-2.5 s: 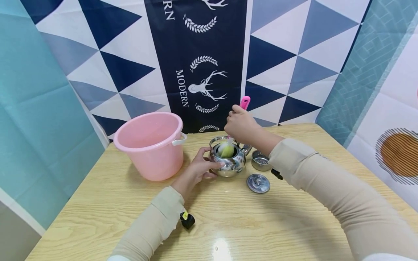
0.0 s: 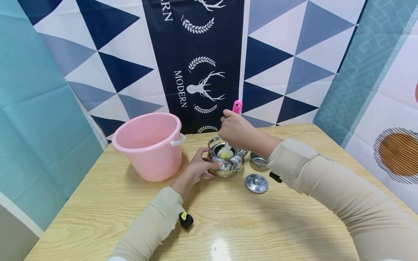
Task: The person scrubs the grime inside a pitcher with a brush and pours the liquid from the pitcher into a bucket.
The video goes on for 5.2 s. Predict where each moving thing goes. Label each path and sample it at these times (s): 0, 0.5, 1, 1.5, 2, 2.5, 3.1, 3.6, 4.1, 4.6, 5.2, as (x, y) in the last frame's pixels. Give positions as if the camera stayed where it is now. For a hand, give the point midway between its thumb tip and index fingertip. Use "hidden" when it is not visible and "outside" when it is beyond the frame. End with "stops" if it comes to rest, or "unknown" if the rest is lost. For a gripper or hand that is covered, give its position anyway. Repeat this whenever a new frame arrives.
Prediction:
right hand: (236, 139) (229, 134) (238, 133) (237, 139) (228, 135) (238, 133) (235, 140) (233, 137) (241, 137) (232, 140) (240, 134)

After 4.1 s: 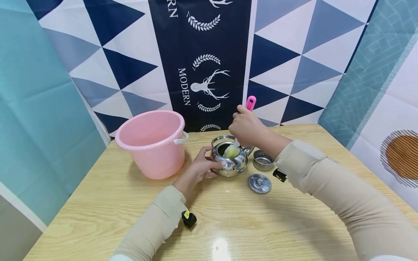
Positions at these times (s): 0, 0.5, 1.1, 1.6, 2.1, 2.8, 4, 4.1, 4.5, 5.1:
bottle brush with pink handle and yellow sponge head: (241, 130) (233, 132) (240, 129) (244, 131) (246, 131) (249, 126) (257, 125) (259, 125) (262, 127) (266, 132)
right hand: (246, 137) (237, 139) (245, 134) (247, 141) (248, 139) (255, 132) (265, 129) (266, 130) (266, 133) (270, 138)

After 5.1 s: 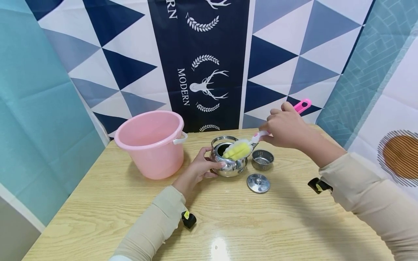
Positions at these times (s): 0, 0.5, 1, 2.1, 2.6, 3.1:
bottle brush with pink handle and yellow sponge head: (265, 132) (272, 140) (274, 144) (273, 152) stops
right hand: (268, 138) (276, 143) (279, 145) (278, 153) stops

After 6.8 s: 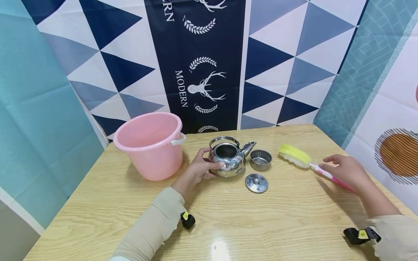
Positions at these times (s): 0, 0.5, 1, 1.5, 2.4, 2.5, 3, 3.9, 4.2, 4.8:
stainless steel teapot-style pitcher: (227, 159) (227, 159) (227, 159) (227, 159) (226, 159) (226, 159) (227, 159) (226, 153) (228, 148) (220, 132)
left hand: (224, 157) (224, 157) (224, 156) (221, 151) (222, 152) (222, 152) (222, 152) (222, 146) (221, 138) (211, 120)
right hand: (330, 163) (306, 155) (275, 154) (261, 150) (249, 154) (249, 154) (250, 154) (254, 144) (256, 138) (251, 120)

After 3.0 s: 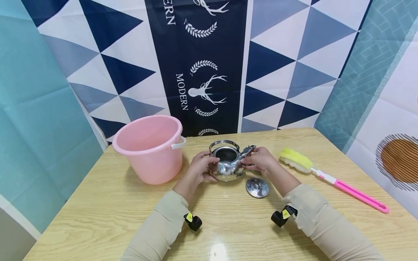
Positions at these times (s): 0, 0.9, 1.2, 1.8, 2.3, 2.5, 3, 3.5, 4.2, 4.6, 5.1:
stainless steel teapot-style pitcher: (227, 162) (227, 157) (228, 152) (221, 136) (208, 120) (202, 114) (182, 104) (171, 106) (160, 109) stops
left hand: (222, 156) (222, 150) (222, 142) (212, 124) (198, 107) (191, 101) (173, 96) (161, 98) (150, 105) (151, 105) (153, 109)
right hand: (250, 157) (255, 148) (257, 142) (252, 124) (239, 108) (232, 102) (211, 95) (202, 98) (190, 102) (189, 103) (187, 105)

